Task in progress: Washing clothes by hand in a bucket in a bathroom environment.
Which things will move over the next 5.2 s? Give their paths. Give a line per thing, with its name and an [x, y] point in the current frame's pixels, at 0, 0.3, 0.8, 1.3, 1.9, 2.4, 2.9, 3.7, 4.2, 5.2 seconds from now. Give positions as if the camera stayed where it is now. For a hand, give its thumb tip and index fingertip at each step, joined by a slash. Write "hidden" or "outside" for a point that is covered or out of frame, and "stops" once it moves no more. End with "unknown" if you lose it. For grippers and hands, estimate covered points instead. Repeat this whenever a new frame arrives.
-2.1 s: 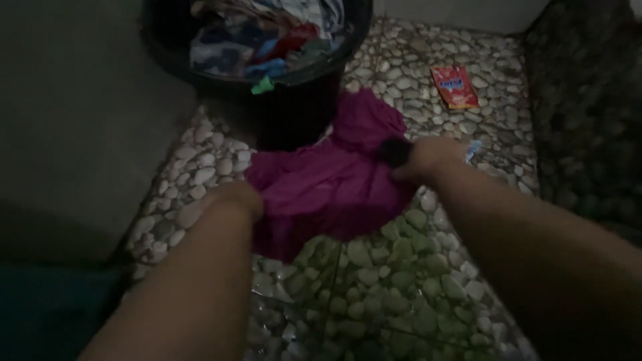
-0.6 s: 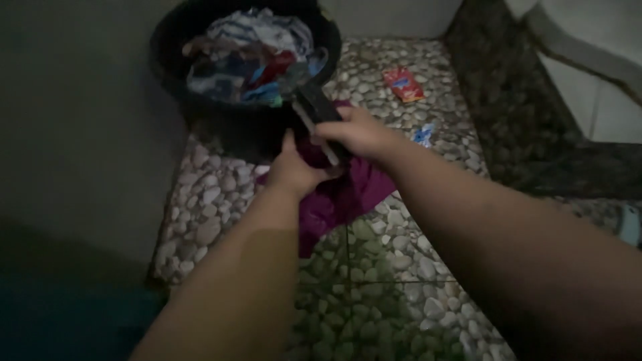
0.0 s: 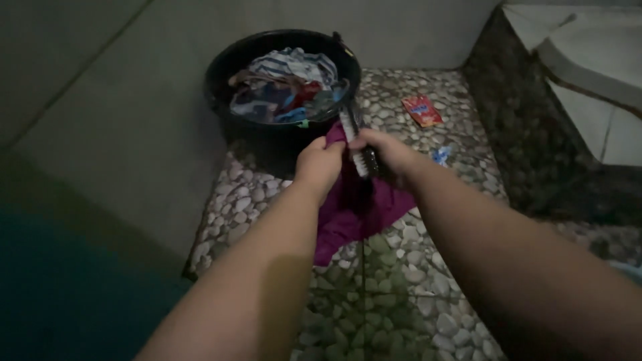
magenta garment: [353, 201] [349, 202] [341, 199] [357, 210] [352, 198] [370, 198] [357, 204] [355, 217] [335, 202] [343, 138]
black scrub brush with white bristles: [357, 142] [361, 164] [397, 144] [372, 138] [377, 184] [446, 50] [427, 116] [379, 154] [353, 168] [400, 98]
left hand: [343, 142]/[341, 146] [325, 124]/[333, 129] [298, 150]/[294, 153] [343, 170]/[332, 161] [324, 122]/[317, 118] [359, 166]/[338, 153] [328, 140]/[317, 142] [353, 164]/[342, 154] [319, 110]/[318, 108] [295, 83]/[275, 93]
right hand: [355, 140]/[350, 154] [359, 164]/[356, 179] [392, 139]/[390, 150] [372, 139]/[364, 148] [374, 191]/[371, 199] [442, 48]/[434, 56] [417, 115]/[413, 122] [376, 150]/[367, 162] [350, 171]/[343, 178] [380, 111]/[399, 73]

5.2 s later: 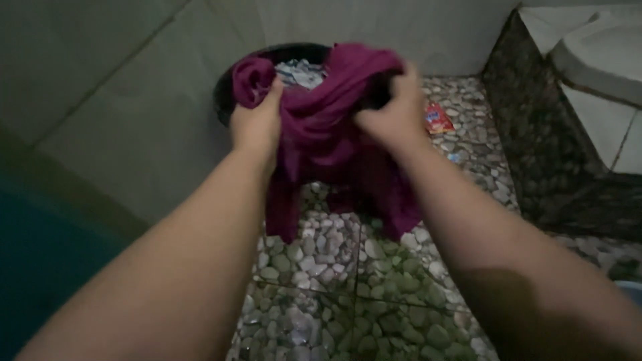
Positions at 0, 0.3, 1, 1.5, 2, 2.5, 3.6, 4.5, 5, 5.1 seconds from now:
magenta garment: [326, 130] [330, 213] [350, 208] [340, 204] [349, 195] [349, 211] [356, 204] [355, 201] [357, 197] [354, 206]
black scrub brush with white bristles: [379, 92] [354, 181] [402, 201] [401, 195] [442, 110] [417, 176] [344, 250] [349, 245] [360, 226] [396, 202]
left hand: [276, 80]/[265, 90] [264, 171]/[241, 190] [326, 203]/[309, 203] [342, 232]/[303, 198] [292, 227]/[285, 233] [328, 228]/[306, 211] [326, 247]/[329, 232] [315, 262]/[331, 235] [318, 252]/[329, 236] [315, 254]/[330, 234]
right hand: [359, 105]/[378, 68] [355, 207]/[358, 192] [388, 195]/[395, 207] [392, 181]/[386, 186] [435, 102]/[429, 108] [406, 162]/[400, 174] [382, 219]/[384, 211] [362, 249]/[354, 227] [362, 245]/[345, 219] [390, 211]/[384, 189]

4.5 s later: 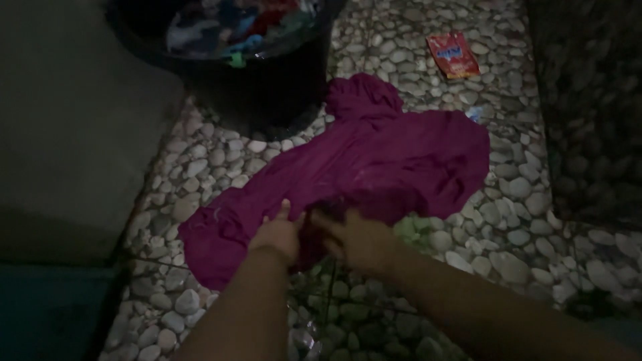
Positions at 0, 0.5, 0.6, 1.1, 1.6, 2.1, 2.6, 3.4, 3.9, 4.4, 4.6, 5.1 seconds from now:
magenta garment: [341, 170] [344, 165] [339, 175] [338, 163] [338, 163] [341, 170] [336, 170] [336, 180] [343, 176] [340, 179] [336, 179] [339, 185]
black scrub brush with white bristles: [327, 227] [343, 204] [392, 177] [409, 154] [363, 164] [333, 190] [312, 219] [364, 187] [334, 193] [329, 202] [390, 176] [384, 182]
left hand: [284, 244]/[307, 210] [289, 229]/[305, 209] [285, 232]/[306, 207] [290, 228]/[304, 208] [288, 229]/[306, 209] [291, 227]/[298, 215] [289, 228]/[302, 215] [284, 232]/[290, 225] [280, 237]/[286, 232] [281, 235]/[285, 233] [271, 242]/[282, 232] [275, 239]/[282, 229]
right hand: [342, 233]/[336, 204] [344, 227]/[326, 193] [384, 188]/[379, 158] [388, 165]/[394, 139] [347, 171]/[358, 145] [349, 180]/[360, 155] [315, 225]/[301, 187] [372, 185]/[387, 164] [322, 203]/[324, 172] [323, 215]/[328, 182] [370, 181]/[380, 181] [379, 209]/[366, 186]

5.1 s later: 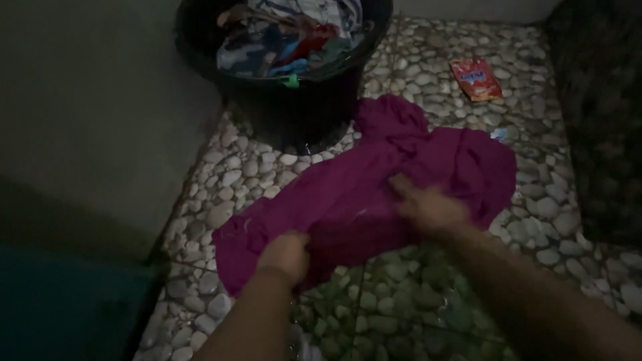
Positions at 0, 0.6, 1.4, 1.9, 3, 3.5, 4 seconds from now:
magenta garment: [363, 196] [367, 185] [371, 180] [382, 197] [360, 189] [352, 191] [353, 207]
black scrub brush with white bristles: [406, 194] [447, 172] [453, 185] [423, 203] [345, 222] [403, 214] [417, 186]
left hand: [302, 247]/[307, 237] [305, 245]/[306, 233] [311, 223]/[307, 214] [357, 176]/[373, 176] [331, 279]/[311, 225] [297, 255]/[308, 220] [302, 259]/[304, 242]
right hand: [402, 220]/[388, 197] [433, 179]/[445, 155] [437, 192]/[457, 193] [425, 181]/[400, 180] [350, 241]/[334, 214] [394, 232]/[386, 202] [407, 199]/[412, 181]

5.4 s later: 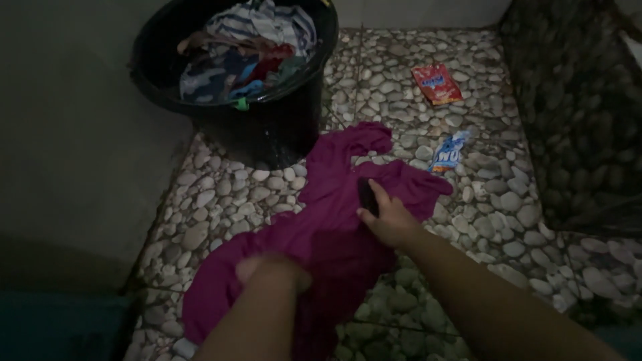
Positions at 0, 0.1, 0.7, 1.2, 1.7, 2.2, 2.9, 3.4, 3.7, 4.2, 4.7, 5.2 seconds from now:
magenta garment: [323, 236] [322, 229] [314, 243] [315, 241] [310, 228] [308, 225] [311, 238] [309, 239] [311, 237] stops
black scrub brush with white bristles: [369, 201] [367, 201] [344, 216] [362, 215] [340, 238] [350, 200] [374, 188] [348, 189] [370, 183] [343, 181] [363, 172] [369, 177]
left hand: [316, 260]/[277, 240] [328, 257]/[287, 233] [309, 283]/[299, 243] [301, 281]/[298, 231] [309, 278]/[302, 229] [309, 275]/[300, 226] [310, 287]/[297, 229] [311, 285]/[296, 230] [316, 286]/[295, 231] [315, 284]/[296, 231] [322, 283]/[297, 230] [303, 284]/[290, 228]
right hand: [360, 211]/[374, 179] [358, 213]/[372, 179] [336, 231]/[336, 198] [373, 226]/[369, 201] [363, 225]/[356, 197] [360, 216]/[347, 189] [366, 200]/[370, 175] [338, 207]/[340, 181] [358, 200]/[354, 174] [330, 203]/[326, 177] [345, 188]/[347, 161] [357, 192]/[357, 164]

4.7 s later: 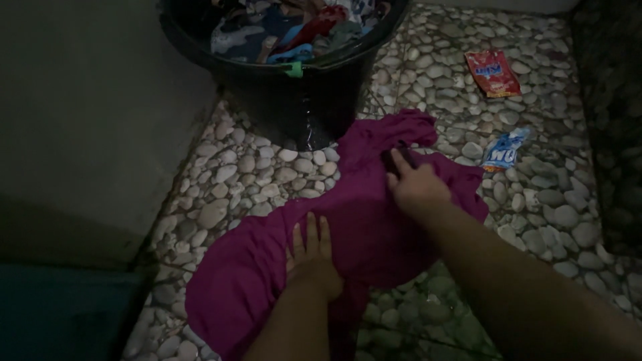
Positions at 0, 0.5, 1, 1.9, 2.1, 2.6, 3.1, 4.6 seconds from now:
black scrub brush with white bristles: [400, 166] [407, 173] [449, 180] [465, 199] [401, 225] [385, 219] [383, 221] [355, 219]
left hand: [343, 278]/[321, 219] [323, 277]/[315, 215] [327, 274]/[318, 216] [326, 277]/[316, 217] [330, 277]/[318, 217] [333, 271]/[318, 214] [332, 281]/[319, 218] [332, 278]/[321, 222]
right hand: [379, 181]/[384, 152] [392, 188]/[395, 157] [425, 196]/[433, 165] [446, 214]/[450, 179] [411, 246]/[402, 231] [390, 230]/[385, 195] [389, 234]/[384, 199] [367, 232]/[361, 198]

